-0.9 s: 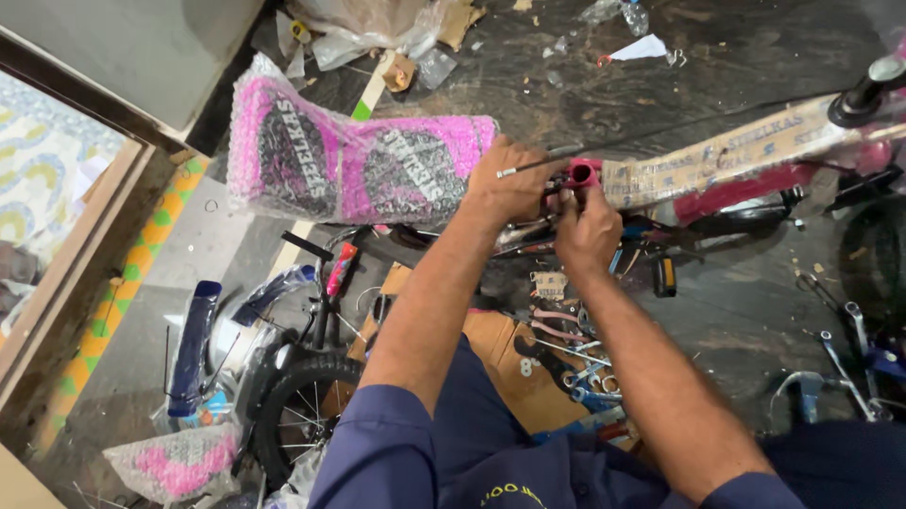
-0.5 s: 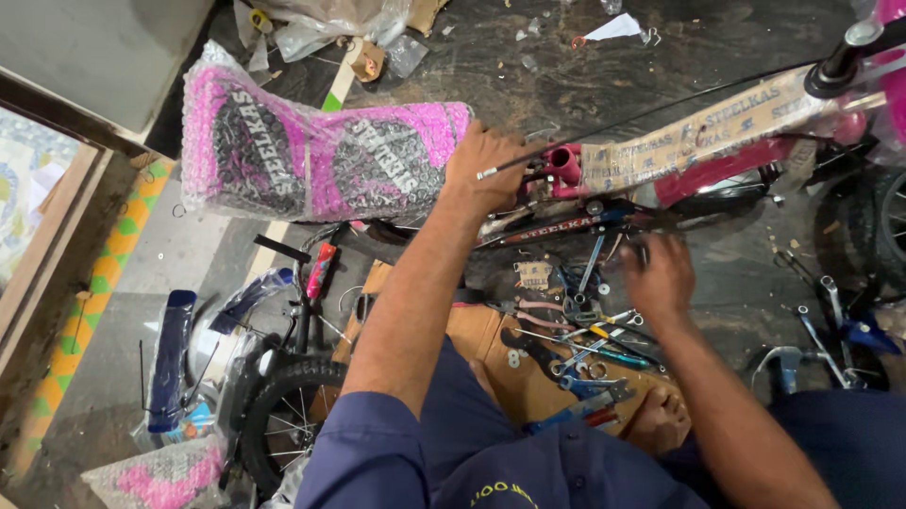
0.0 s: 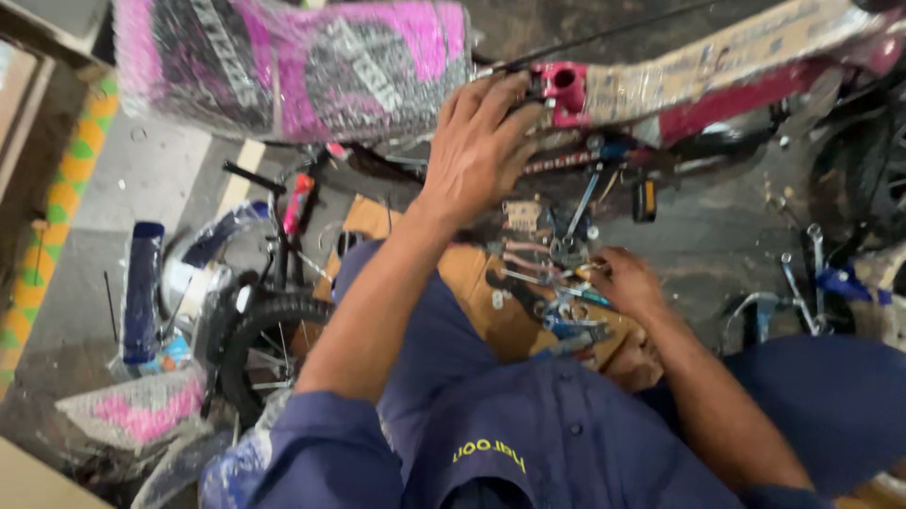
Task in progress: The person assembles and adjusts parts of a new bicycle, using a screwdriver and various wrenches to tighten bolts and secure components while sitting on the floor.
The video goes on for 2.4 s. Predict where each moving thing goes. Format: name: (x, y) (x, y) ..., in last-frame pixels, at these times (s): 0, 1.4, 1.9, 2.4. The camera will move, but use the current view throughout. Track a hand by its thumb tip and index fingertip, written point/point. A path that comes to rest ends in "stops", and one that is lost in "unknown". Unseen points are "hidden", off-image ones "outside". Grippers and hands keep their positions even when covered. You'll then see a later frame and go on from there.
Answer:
pink children's bicycle with bubble-wrapped rear seat: (566, 99) (573, 97) (576, 67) (574, 115)
left hand: (528, 152)/(529, 108) (261, 77)/(196, 61) (255, 66)/(187, 59) (254, 118)/(194, 113)
right hand: (589, 275)/(599, 260) (671, 169)/(698, 137) (691, 199)/(714, 174) (563, 277)/(565, 246)

